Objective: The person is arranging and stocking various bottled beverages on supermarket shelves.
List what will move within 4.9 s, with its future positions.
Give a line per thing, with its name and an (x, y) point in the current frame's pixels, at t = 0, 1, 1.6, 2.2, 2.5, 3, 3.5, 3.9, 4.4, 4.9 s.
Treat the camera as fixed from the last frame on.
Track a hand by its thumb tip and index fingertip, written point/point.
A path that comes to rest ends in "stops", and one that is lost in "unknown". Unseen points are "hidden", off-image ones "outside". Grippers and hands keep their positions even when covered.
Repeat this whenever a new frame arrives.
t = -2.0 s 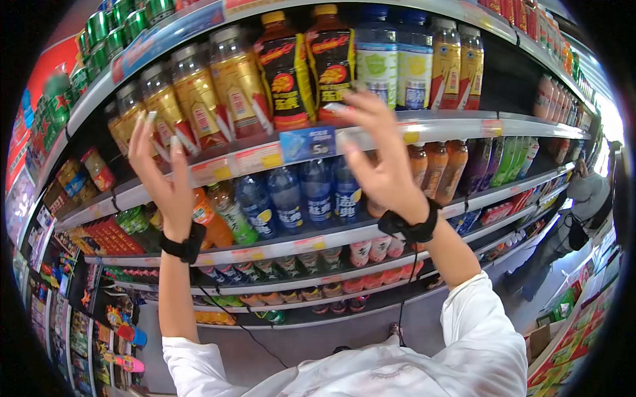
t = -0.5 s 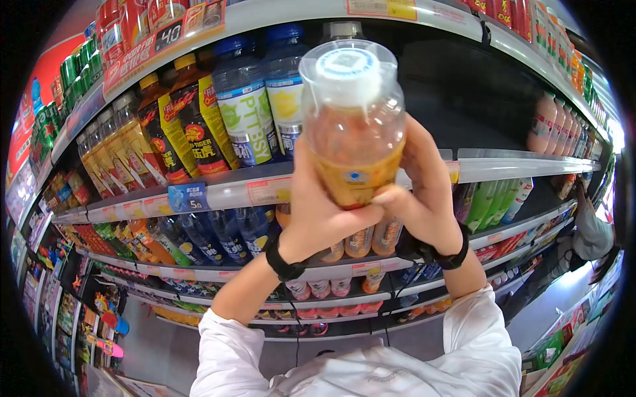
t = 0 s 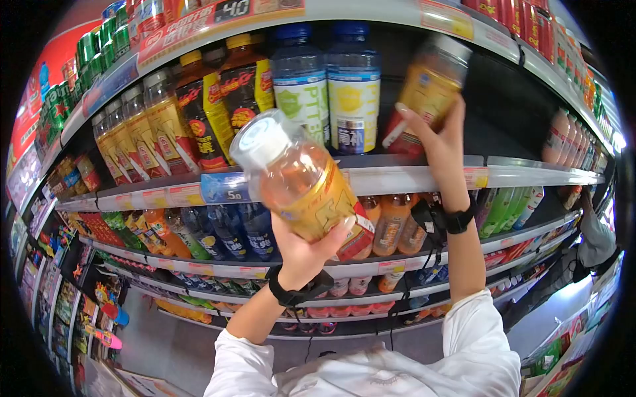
gold-label energy drink bottle: (303, 189) (70, 188) (84, 166) (92, 161) (93, 162) (99, 161) (98, 154) stops
gold-label energy drink bottle: (427, 96) (169, 229) (125, 241) (158, 236) (137, 221) (143, 223) (101, 196) (73, 206) (85, 170) (89, 164)
left hand: (348, 222)/(307, 178) (69, 188)/(65, 182) (91, 170)/(83, 152) (94, 168)/(90, 149) (92, 167)/(91, 150) (92, 166)/(95, 148) (118, 246)/(94, 215) (93, 208)/(81, 198) (95, 180)/(85, 170) (93, 177)/(92, 164)
right hand: (402, 112)/(439, 83) (204, 223)/(232, 187) (152, 249)/(160, 223) (169, 254)/(175, 233) (150, 244)/(162, 209) (151, 249)/(169, 212) (99, 231)/(108, 185) (83, 230)/(70, 206) (114, 211)/(95, 193) (112, 212)/(96, 195)

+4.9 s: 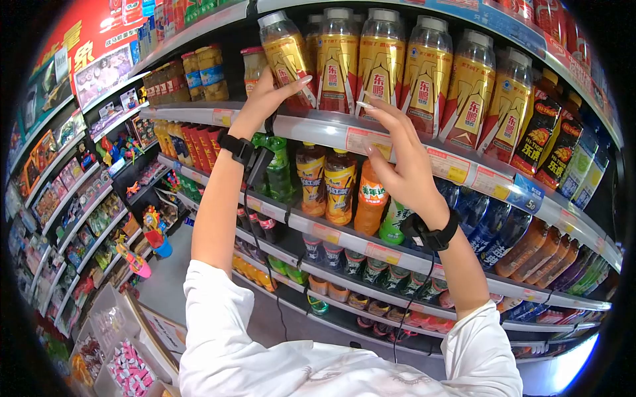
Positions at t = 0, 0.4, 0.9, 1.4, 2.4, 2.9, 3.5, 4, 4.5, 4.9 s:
gold-label energy drink bottle: (288, 62) (298, 58) (307, 49) stops
blue bottle with yellow lemon label: (592, 171) (592, 171) (592, 171) (592, 171) (593, 174) (593, 177) (591, 173) (598, 183) (606, 196) (606, 203)
blue bottle with yellow lemon label: hidden hidden hidden hidden (580, 167) (588, 173) (599, 184) (603, 188) (601, 188) hidden
left hand: (308, 81)/(294, 63) (305, 80)/(291, 66) (450, 112)/(461, 85) (593, 191)/(604, 180) (600, 172)/(608, 156) (604, 173)/(610, 159) (607, 167)/(605, 153) (614, 178)/(612, 164) unknown
right hand: (372, 148)/(370, 110) (378, 154)/(373, 117) (566, 202)/(580, 169) (614, 185)/(607, 169) (590, 131)/(575, 122) (600, 135)/(583, 129) (609, 156)/(597, 150) (612, 163)/(601, 157) (609, 159)/(600, 152) (600, 156)/(595, 152)

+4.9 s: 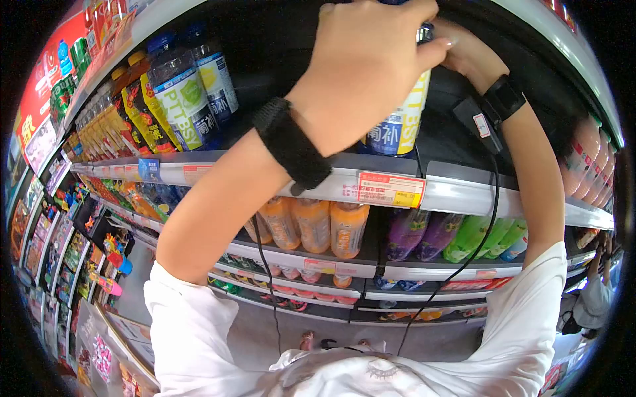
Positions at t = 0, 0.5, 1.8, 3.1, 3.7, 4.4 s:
blue bottle with yellow lemon label: (399, 94) (394, 95) (401, 79) (401, 74) (332, 68) (332, 68)
blue bottle with green lime label: (183, 94) (183, 94) (183, 94) (183, 94) (170, 99) (165, 100)
left hand: (437, 42)/(414, 19) (436, 50)/(418, 19) (413, 142)/(409, 107) (410, 155)/(409, 130) (162, 102)/(149, 59) (144, 160)/(157, 117)
right hand: (413, 29)/(401, 31) (426, 34)/(413, 36) (407, 8)/(374, 20) (409, 20)/(388, 33) (464, 21)/(445, 19) (154, 119)/(165, 79)

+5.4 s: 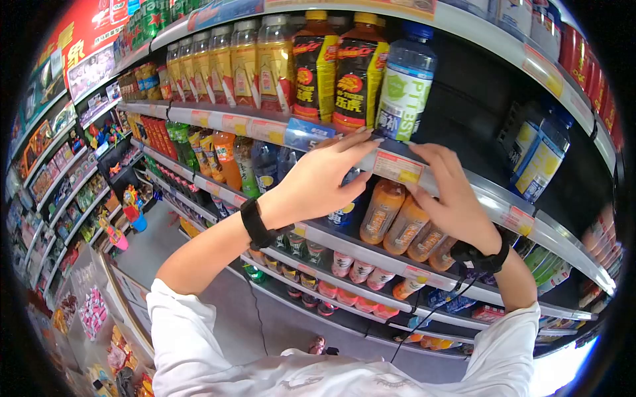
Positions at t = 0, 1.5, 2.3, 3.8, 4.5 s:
blue bottle with green lime label: (405, 85) (419, 88) (487, 117) (518, 138) (519, 139)
left hand: (361, 175)/(376, 142) (407, 119)/(404, 91) (481, 144)/(466, 130) (515, 167)/(507, 144) (438, 57)/(417, 12)
right hand: (417, 187)/(417, 149) (406, 90)/(446, 53) (486, 147)/(515, 109) (532, 187)/(541, 170) (536, 190)/(543, 172)

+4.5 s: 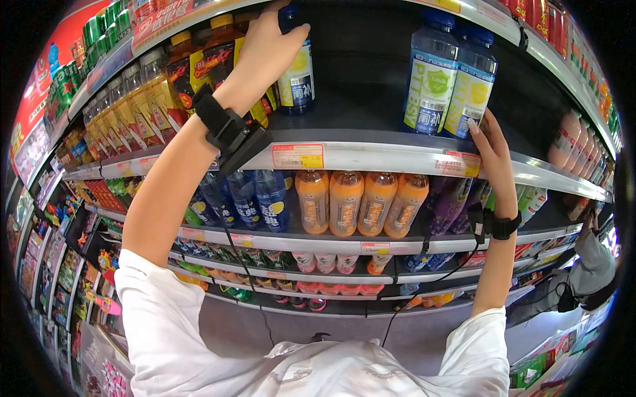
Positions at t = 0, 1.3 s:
blue bottle with yellow lemon label: (295, 66) (315, 62)
left hand: (305, 27)/outside (339, 37)/(311, 27)

